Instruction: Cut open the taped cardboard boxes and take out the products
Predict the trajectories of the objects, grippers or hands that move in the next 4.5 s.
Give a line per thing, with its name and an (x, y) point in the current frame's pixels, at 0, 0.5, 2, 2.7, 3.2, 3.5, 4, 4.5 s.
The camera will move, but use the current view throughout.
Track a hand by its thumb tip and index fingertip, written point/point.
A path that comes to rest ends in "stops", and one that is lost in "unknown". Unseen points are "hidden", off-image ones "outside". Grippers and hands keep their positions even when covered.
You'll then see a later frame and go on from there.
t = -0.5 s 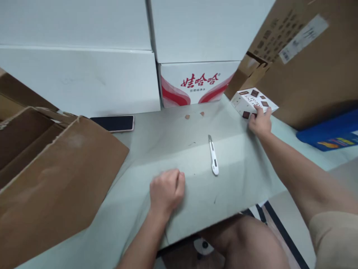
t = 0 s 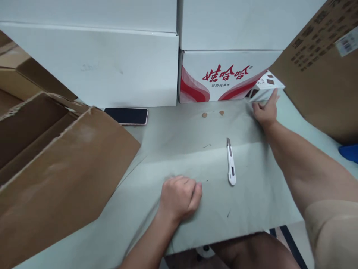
white Super Meal product box: (265, 87) (256, 101) hidden hidden hidden hidden hidden hidden
open empty cardboard box: (59, 172) (59, 172) (295, 95) (278, 84) stops
white utility knife: (231, 162) (231, 162) (231, 162) (215, 158) (203, 171) (224, 155) (229, 189) (240, 190)
left hand: (196, 183)/(190, 195) (185, 191)/(183, 204) (196, 194)/(189, 213) (183, 205)/(186, 214) (109, 203)/(130, 208) (90, 190)/(88, 221) (133, 188)/(120, 212) (141, 176)/(130, 195)
right hand: (252, 102)/(264, 89) (179, 104)/(179, 97) (347, 98)/(316, 94) (224, 182)/(216, 155) (188, 178)/(195, 169) (213, 177)/(221, 174) (230, 198)/(218, 177) (235, 195)/(223, 182)

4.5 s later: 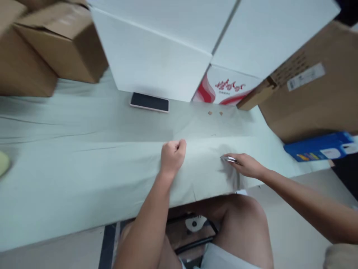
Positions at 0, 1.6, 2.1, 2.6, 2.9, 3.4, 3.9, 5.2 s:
white utility knife: (231, 160) (212, 155) (226, 158) (244, 160) (238, 157) (238, 156) (248, 156) (249, 169)
small taped cardboard box: (20, 60) (122, 122) (105, 112) (141, 127) (148, 130) (152, 128) (173, 135) (189, 143)
left hand: (181, 137)/(173, 150) (76, 160)/(66, 146) (133, 138)/(132, 125) (166, 153)/(172, 140) (181, 160)/(188, 150) (180, 159)/(187, 147) (214, 167)/(205, 155) (230, 177)/(230, 157)
right hand: (230, 161)/(221, 155) (202, 152)/(200, 152) (216, 158)/(209, 155) (230, 160)/(224, 153) (226, 156)/(222, 152) (224, 154)/(222, 151) (244, 148)/(231, 145) (231, 159)/(224, 151)

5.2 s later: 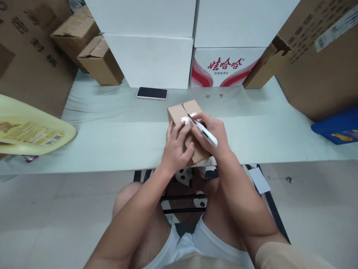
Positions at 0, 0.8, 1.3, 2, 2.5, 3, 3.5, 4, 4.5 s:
white utility knife: (205, 132) (219, 145) (230, 170) (240, 159) (219, 135) (217, 124) stops
small taped cardboard box: (189, 129) (196, 132) (201, 133) (202, 131) (180, 124) (177, 143) (185, 146) (192, 145) (180, 141)
left hand: (193, 142)/(194, 125) (197, 144)/(190, 126) (204, 152)/(202, 135) (215, 166)/(211, 142) (156, 126)/(153, 122) (145, 118)/(143, 121) (138, 141)/(164, 145) (147, 148)/(146, 146) (148, 150)/(145, 143)
right hand: (192, 125)/(191, 121) (205, 137)/(204, 134) (218, 157)/(214, 153) (227, 145)/(227, 137) (222, 137)/(219, 126) (220, 150)/(207, 136) (208, 171)/(205, 156) (239, 156)/(230, 160) (197, 155)/(187, 153)

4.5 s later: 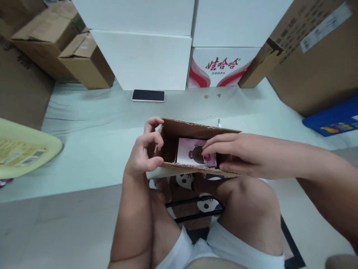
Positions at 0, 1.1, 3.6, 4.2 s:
small taped cardboard box: (197, 148) (196, 145) (104, 112) (114, 112)
pink cartoon product box: (196, 152) hidden (213, 126) (201, 126)
left hand: (165, 162)/(155, 153) (173, 162)/(159, 146) (121, 130)/(57, 127) (195, 132)/(188, 121)
right hand: (218, 162)/(205, 160) (187, 155)/(179, 153) (215, 136)/(233, 106) (220, 130)/(222, 114)

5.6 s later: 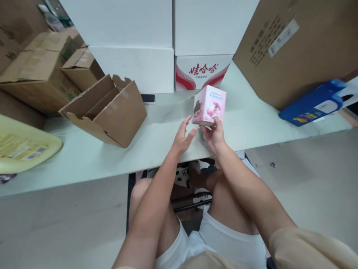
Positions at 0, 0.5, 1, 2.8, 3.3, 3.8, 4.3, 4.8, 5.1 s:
white utility knife: hidden (204, 129) (204, 129) (204, 129) (204, 129) (204, 129) (200, 130) (118, 104) (37, 90)
small taped cardboard box: (106, 112) (106, 112) (106, 112) hidden (246, 74) (233, 72) stops
long taped cardboard box with green print: (39, 81) (39, 81) (39, 81) (39, 81) (39, 81) (39, 81) (39, 81) (39, 81) (45, 92)
left hand: (196, 128)/(191, 118) (189, 134)/(186, 138) (192, 141)/(186, 143) (190, 139)/(195, 143) (191, 137)/(192, 142) (191, 135)/(192, 140) (188, 142)/(189, 145) (167, 145)/(171, 146) (163, 143)/(168, 145)

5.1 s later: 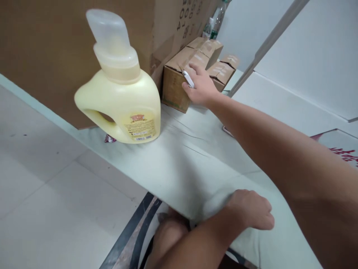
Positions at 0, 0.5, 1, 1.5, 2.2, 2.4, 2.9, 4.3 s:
white utility knife: (188, 78) (304, 137) outside outside outside outside hidden hidden
long taped cardboard box with green print: (182, 78) (204, 112) (284, 206) (298, 218) (334, 237) outside outside outside
left hand: (266, 219)/(263, 219) (250, 182)/(254, 185) (292, 199)/(292, 188) (331, 239)/(301, 202) outside/(329, 231) outside/(349, 246) outside outside
right hand: (180, 84)/(182, 76) (265, 134)/(247, 123) (346, 238)/(332, 228) outside outside unknown

